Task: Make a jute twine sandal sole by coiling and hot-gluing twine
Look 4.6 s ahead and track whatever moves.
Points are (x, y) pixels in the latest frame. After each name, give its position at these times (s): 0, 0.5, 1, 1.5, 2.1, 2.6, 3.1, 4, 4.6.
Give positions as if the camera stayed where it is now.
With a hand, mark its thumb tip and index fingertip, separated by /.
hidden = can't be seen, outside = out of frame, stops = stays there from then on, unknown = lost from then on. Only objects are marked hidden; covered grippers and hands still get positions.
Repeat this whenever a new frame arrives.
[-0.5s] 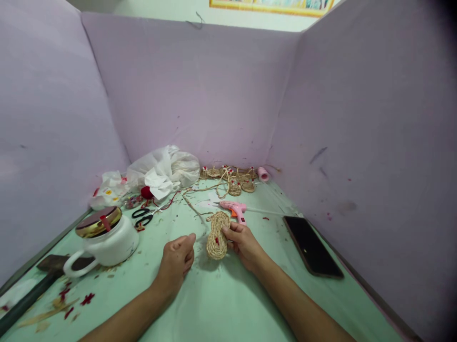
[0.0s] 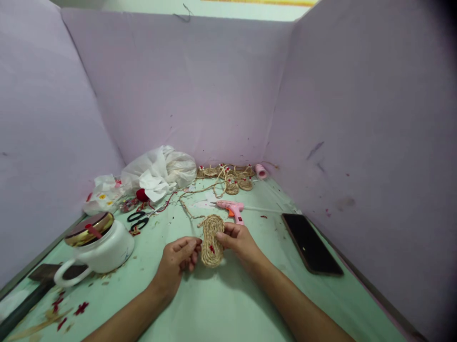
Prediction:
coiled jute sandal sole: (212, 241) (207, 251) (195, 244) (184, 240) (180, 235) (181, 232) stops
pink hot glue gun: (233, 207) (233, 207) (233, 207) (233, 207) (232, 207) (230, 211) (230, 228) (228, 230) (226, 234)
left hand: (200, 242)/(201, 245) (208, 257)/(203, 260) (204, 247)/(202, 251) (193, 239)/(194, 253) (184, 234)/(188, 240) (182, 231)/(187, 232) (181, 229)/(185, 234) (184, 236)/(185, 233) (185, 234)/(184, 234)
right hand: (214, 234)/(212, 232) (213, 232)/(214, 235) (207, 238)/(208, 240) (199, 256)/(200, 258) (236, 219)/(236, 221) (231, 221)/(226, 222) (233, 238)/(228, 251) (228, 238)/(226, 247) (227, 242)/(225, 249)

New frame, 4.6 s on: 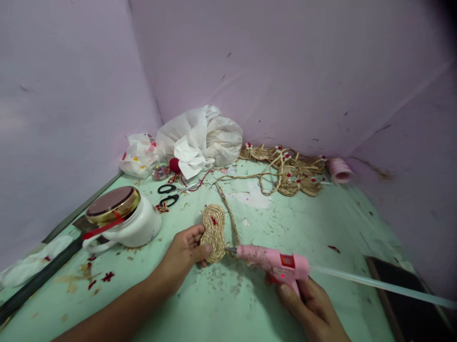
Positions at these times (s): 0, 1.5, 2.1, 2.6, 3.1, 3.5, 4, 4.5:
coiled jute sandal sole: (214, 234) (215, 236) (217, 240) stops
left hand: (220, 246)/(216, 236) (218, 250)/(220, 238) (220, 249)/(223, 240) stops

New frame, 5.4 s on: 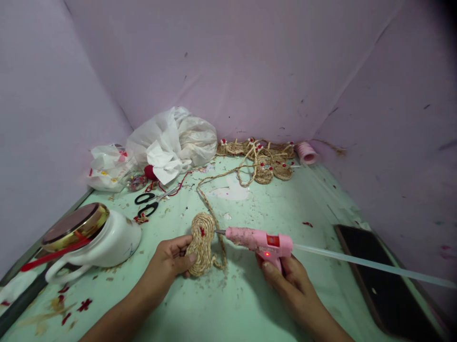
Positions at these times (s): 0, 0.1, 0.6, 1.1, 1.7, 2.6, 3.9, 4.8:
coiled jute sandal sole: (201, 244) (201, 244) (200, 246) (193, 244) (188, 245) (197, 254) stops
pink hot glue gun: (265, 245) (265, 244) (278, 222) (286, 201) (287, 205) stops
loose jute twine strand: (212, 213) (212, 213) (212, 213) (212, 213) (217, 221) (256, 242) (256, 221) (256, 220)
left hand: (202, 256)/(207, 243) (202, 256)/(207, 243) (200, 257)/(205, 248) (192, 255)/(197, 248) (187, 255)/(194, 251) (185, 264)/(187, 251) (191, 278)/(193, 273) (192, 280)/(191, 269)
right hand: (262, 261)/(259, 263) (263, 261)/(260, 265) (275, 236)/(274, 244) (284, 208)/(289, 211) (223, 232)/(223, 237) (262, 243)/(269, 244) (218, 262)/(215, 269) (210, 254)/(218, 263)

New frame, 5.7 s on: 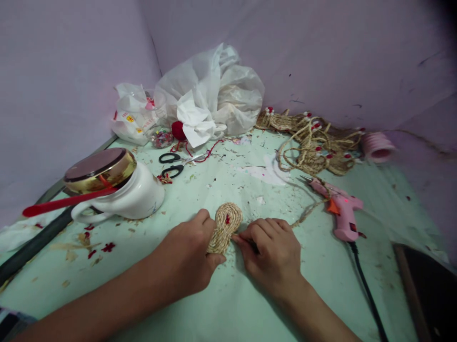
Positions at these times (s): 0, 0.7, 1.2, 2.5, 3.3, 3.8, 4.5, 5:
loose jute twine strand: (306, 213) (319, 212) (320, 213) (323, 211) (315, 211) (298, 216) (284, 220) (286, 221)
left hand: (219, 253)/(215, 238) (221, 238)/(218, 226) (229, 231)/(222, 218) (220, 232)/(220, 227) (225, 234)/(222, 229) (208, 229)/(218, 222) (204, 232)/(221, 227) (206, 235)/(221, 228)
right hand: (238, 231)/(245, 244) (250, 237)/(247, 239) (249, 235)/(249, 242) (256, 227)/(254, 227) (243, 235)/(238, 234) (237, 238)/(230, 236) (234, 241)/(225, 249) (231, 238)/(225, 247)

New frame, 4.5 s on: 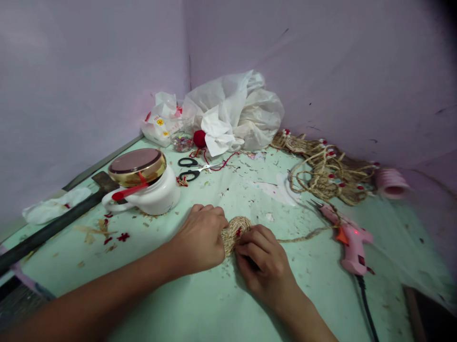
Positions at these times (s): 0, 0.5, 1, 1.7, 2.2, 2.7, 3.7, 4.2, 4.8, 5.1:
coiled jute sandal sole: (232, 237) (233, 237) (233, 241) (234, 242) (280, 220) (247, 229) (241, 230) (241, 222) (252, 238) (253, 237)
loose jute twine strand: (298, 238) (300, 240) (271, 247) (331, 247) stops
left hand: (214, 237)/(230, 236) (216, 241)/(230, 237) (214, 217)/(227, 216) (232, 267)/(233, 232) (236, 239)/(233, 206) (244, 223)/(240, 214) (247, 225)/(240, 227) (245, 221)/(239, 216) (255, 230)/(260, 236) (259, 256)/(253, 238)
right hand: (242, 251)/(233, 258) (240, 248)/(233, 256) (278, 251)/(277, 249) (248, 258)/(241, 215) (276, 230)/(296, 211) (250, 242)/(272, 212) (258, 243)/(268, 211) (267, 239)/(264, 243) (269, 237)/(261, 237) (271, 238)/(263, 237)

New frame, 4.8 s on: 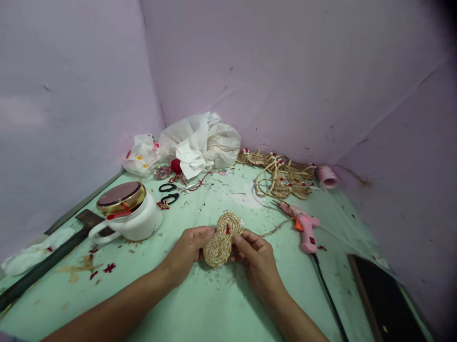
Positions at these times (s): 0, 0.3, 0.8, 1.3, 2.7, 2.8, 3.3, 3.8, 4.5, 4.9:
coiled jute sandal sole: (222, 240) (223, 239) (222, 241) (222, 242) (218, 247) (217, 252) (216, 258) (216, 258) (219, 248) (218, 248)
left hand: (220, 232)/(229, 237) (226, 252)/(226, 241) (225, 251)/(227, 242) (226, 252)/(229, 244) (212, 230)/(213, 230) (213, 233)/(212, 229) (213, 243)/(214, 233) (214, 243)/(215, 234) (219, 268)/(218, 224) (224, 266)/(216, 225)
right hand: (233, 236)/(231, 239) (234, 236)/(232, 238) (233, 238)/(231, 239) (233, 238)/(230, 240) (228, 240)/(227, 245) (224, 243)/(225, 251) (221, 247)/(224, 257) (224, 249)/(227, 263) (227, 244)/(227, 256) (227, 243)/(226, 254)

